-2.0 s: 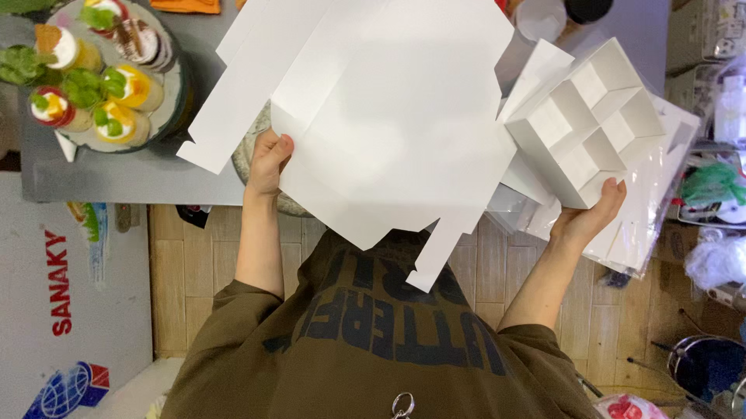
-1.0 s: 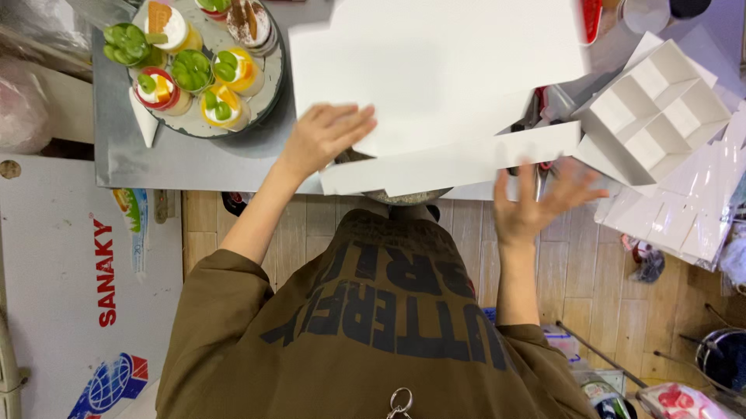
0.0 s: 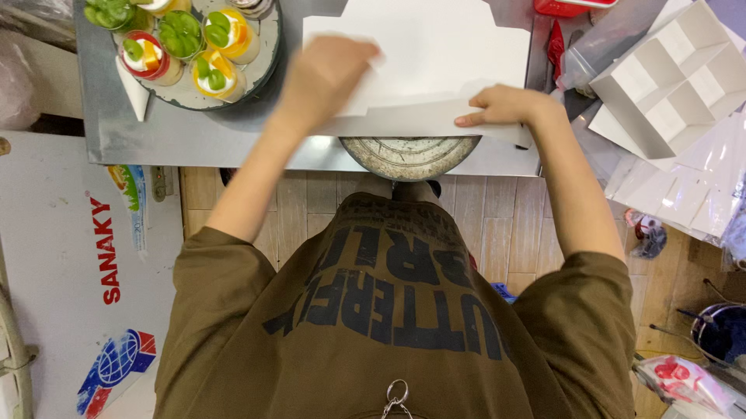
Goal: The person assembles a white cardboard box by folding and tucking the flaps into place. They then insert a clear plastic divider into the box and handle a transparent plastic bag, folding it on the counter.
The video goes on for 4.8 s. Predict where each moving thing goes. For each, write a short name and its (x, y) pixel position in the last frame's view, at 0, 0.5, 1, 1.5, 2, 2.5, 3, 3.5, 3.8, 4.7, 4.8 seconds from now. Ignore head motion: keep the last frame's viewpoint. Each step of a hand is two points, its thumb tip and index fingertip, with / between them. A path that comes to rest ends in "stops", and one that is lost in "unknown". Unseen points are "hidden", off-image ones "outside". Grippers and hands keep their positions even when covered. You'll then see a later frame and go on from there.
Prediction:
white cardboard folding box: (417, 64) (405, 70) (407, 55) (413, 47) (431, 40) (464, 77) (462, 94) (445, 96) (452, 103) (454, 74) (452, 69)
left hand: (362, 69)/(371, 56) (390, 134)/(396, 122) (405, 101)/(417, 82) (400, 72)/(393, 36) (403, 64)/(417, 41) (429, 9)/outside (438, 160)/(437, 141) (453, 215)/(464, 155) (449, 208)/(458, 164) (434, 100)/(434, 74) (428, 99)/(438, 64)
right hand: (457, 124)/(479, 123) (430, 142)/(431, 123) (429, 100)/(428, 86) (402, 92)/(406, 52) (458, 100)/(456, 70) (417, 125)/(415, 91) (416, 116)/(410, 92) (513, 132)/(488, 108) (502, 159)/(488, 135) (453, 109)/(455, 61) (453, 106)/(457, 58)

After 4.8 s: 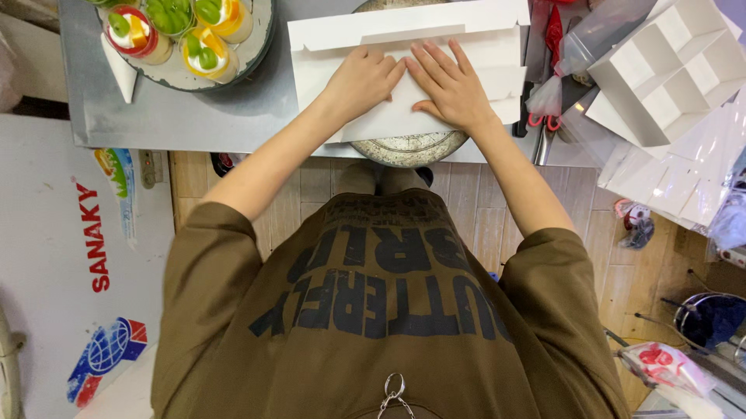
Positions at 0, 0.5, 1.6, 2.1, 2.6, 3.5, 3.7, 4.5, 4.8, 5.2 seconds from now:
white cardboard folding box: (408, 70) (414, 73) (408, 80) (404, 79) (416, 83) (415, 76) (416, 71) (426, 52) (422, 55) (419, 48)
left hand: (387, 100)/(395, 64) (404, 142)/(397, 68) (397, 149)/(398, 135) (401, 117)/(391, 78) (351, 107)/(363, 89) (350, 139)/(375, 117) (353, 140)/(367, 122) (396, 112)/(401, 86) (387, 135)/(390, 115) (415, 89)/(415, 43)
right hand: (409, 109)/(410, 59) (413, 145)/(411, 74) (423, 147)/(418, 134) (401, 125)/(407, 85) (424, 172)/(413, 150) (451, 191)/(443, 142) (445, 169)/(433, 139) (417, 124)/(425, 90) (423, 145)/(424, 125) (423, 96)/(431, 59)

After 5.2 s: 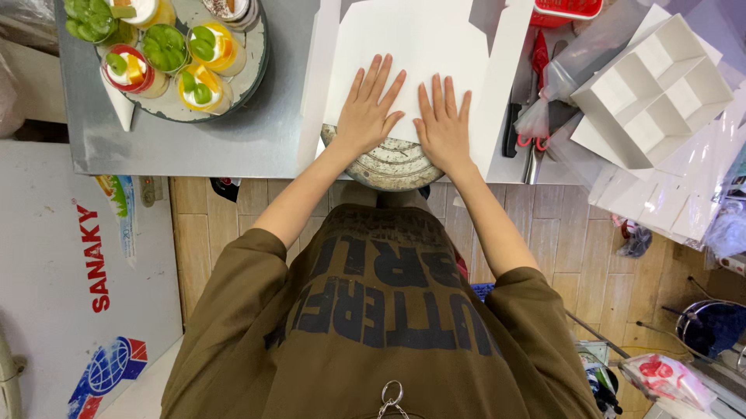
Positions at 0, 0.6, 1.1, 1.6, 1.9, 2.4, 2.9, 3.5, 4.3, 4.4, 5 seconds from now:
white cardboard folding box: (408, 72) (435, 81) (434, 121) (403, 148) (400, 130) (395, 115) (399, 114) (400, 113) (406, 123) (407, 125) (398, 117)
left hand: (405, 112)/(404, 68) (401, 67)/(392, 21) (439, 166)/(431, 155) (398, 211)/(422, 178) (381, 182)/(375, 163) (370, 167)/(378, 108) (375, 169)/(378, 158) (391, 134)/(378, 93) (331, 139)/(310, 99) (352, 122)/(353, 80) (374, 59)/(372, 50)
right hand: (413, 118)/(420, 83) (409, 147)/(401, 123) (412, 129)/(390, 113) (433, 134)/(402, 107) (463, 181)/(433, 152) (408, 181)/(428, 115) (410, 182)/(404, 165) (392, 161)/(403, 116) (417, 201)/(413, 187) (447, 176)/(449, 159) (472, 125)/(470, 123)

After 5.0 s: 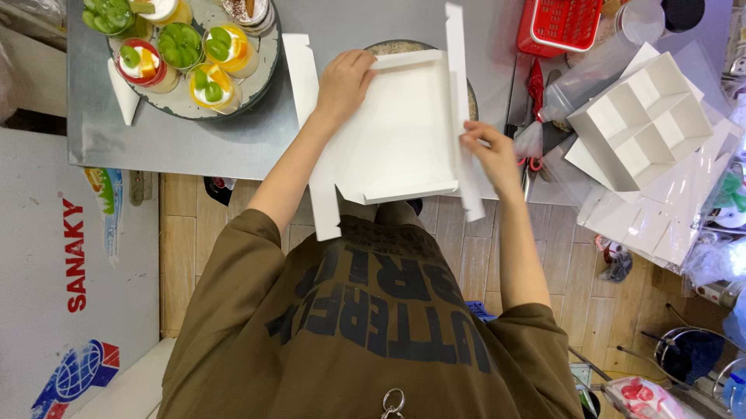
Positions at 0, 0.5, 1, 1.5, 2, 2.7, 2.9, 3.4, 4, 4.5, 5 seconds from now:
white cardboard folding box: (394, 128) (398, 120) (416, 122) (406, 122) (406, 125) (393, 108) (390, 108) (388, 110) (392, 112) (391, 107) (396, 90)
left hand: (373, 71)/(372, 62) (354, 102)/(330, 61) (391, 158)/(369, 125) (352, 147)/(357, 128) (334, 188)/(355, 167) (368, 149)/(368, 136) (377, 148)/(377, 141) (377, 149)/(376, 143) (365, 168)/(356, 160) (351, 193)/(344, 178) (349, 143)/(341, 136)
right hand: (465, 141)/(463, 138) (447, 139)/(454, 121) (459, 145)/(470, 98) (441, 176)/(434, 164) (445, 212)/(441, 195) (418, 147)/(424, 143) (403, 142)/(411, 143) (393, 148)/(401, 153) (396, 152)/(403, 152) (400, 149)/(406, 148) (466, 140)/(474, 127)

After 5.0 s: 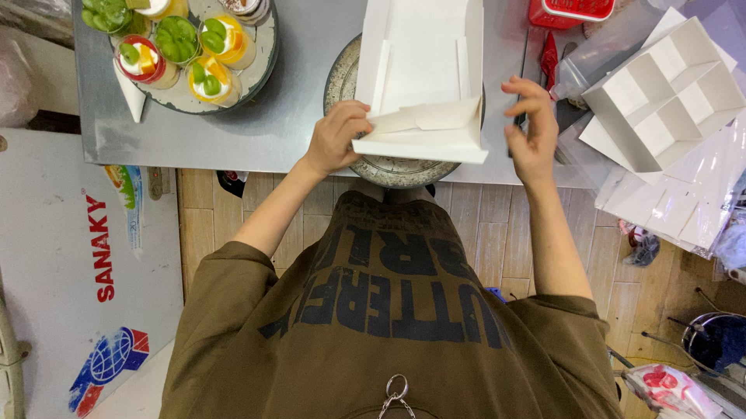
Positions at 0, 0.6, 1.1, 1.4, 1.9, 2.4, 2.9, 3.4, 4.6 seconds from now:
white cardboard folding box: (422, 79) (411, 72) (413, 96) (439, 46) (453, 42) (453, 65) (449, 126) (412, 101) (404, 115)
left hand: (374, 136)/(367, 129) (352, 117)/(353, 103) (357, 138)/(349, 120) (357, 60)/(355, 18) (384, 28)/(386, 3) (402, 64)/(393, 37) (401, 132)/(396, 115) (426, 193)/(439, 172) (460, 158)/(467, 120)
right hand: (496, 126)/(504, 113) (451, 134)/(470, 113) (451, 168)/(473, 143) (504, 114)/(520, 48) (483, 109)/(497, 56) (503, 100)/(517, 61) (502, 146)/(504, 127) (479, 135)/(481, 121) (478, 123)/(491, 108)

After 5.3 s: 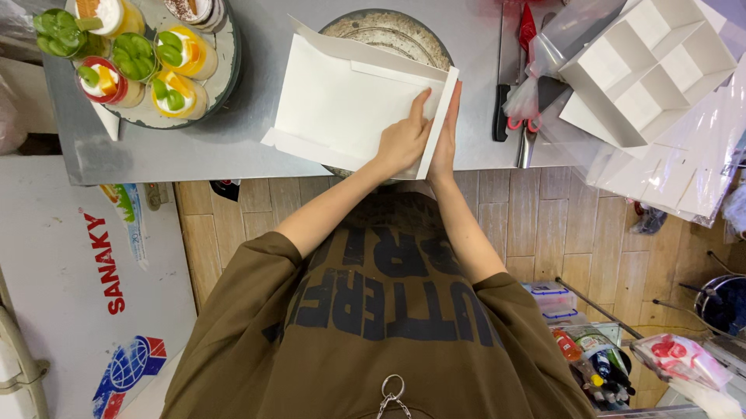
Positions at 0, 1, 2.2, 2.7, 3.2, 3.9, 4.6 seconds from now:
white cardboard folding box: (359, 107) (357, 115) (364, 126) (361, 119) (362, 133) (379, 130) (385, 141)
left hand: (433, 121)/(425, 93) (421, 116)/(420, 109) (428, 116)/(426, 102) (433, 120)/(429, 96) (381, 88)/(371, 75) (375, 61)/(381, 41) (365, 72)/(377, 35)
right hand: (447, 111)/(460, 82) (424, 119)/(457, 78) (446, 106)/(446, 90) (438, 113)/(439, 88) (434, 112)/(434, 99) (415, 70)/(416, 59) (418, 67)/(411, 54)

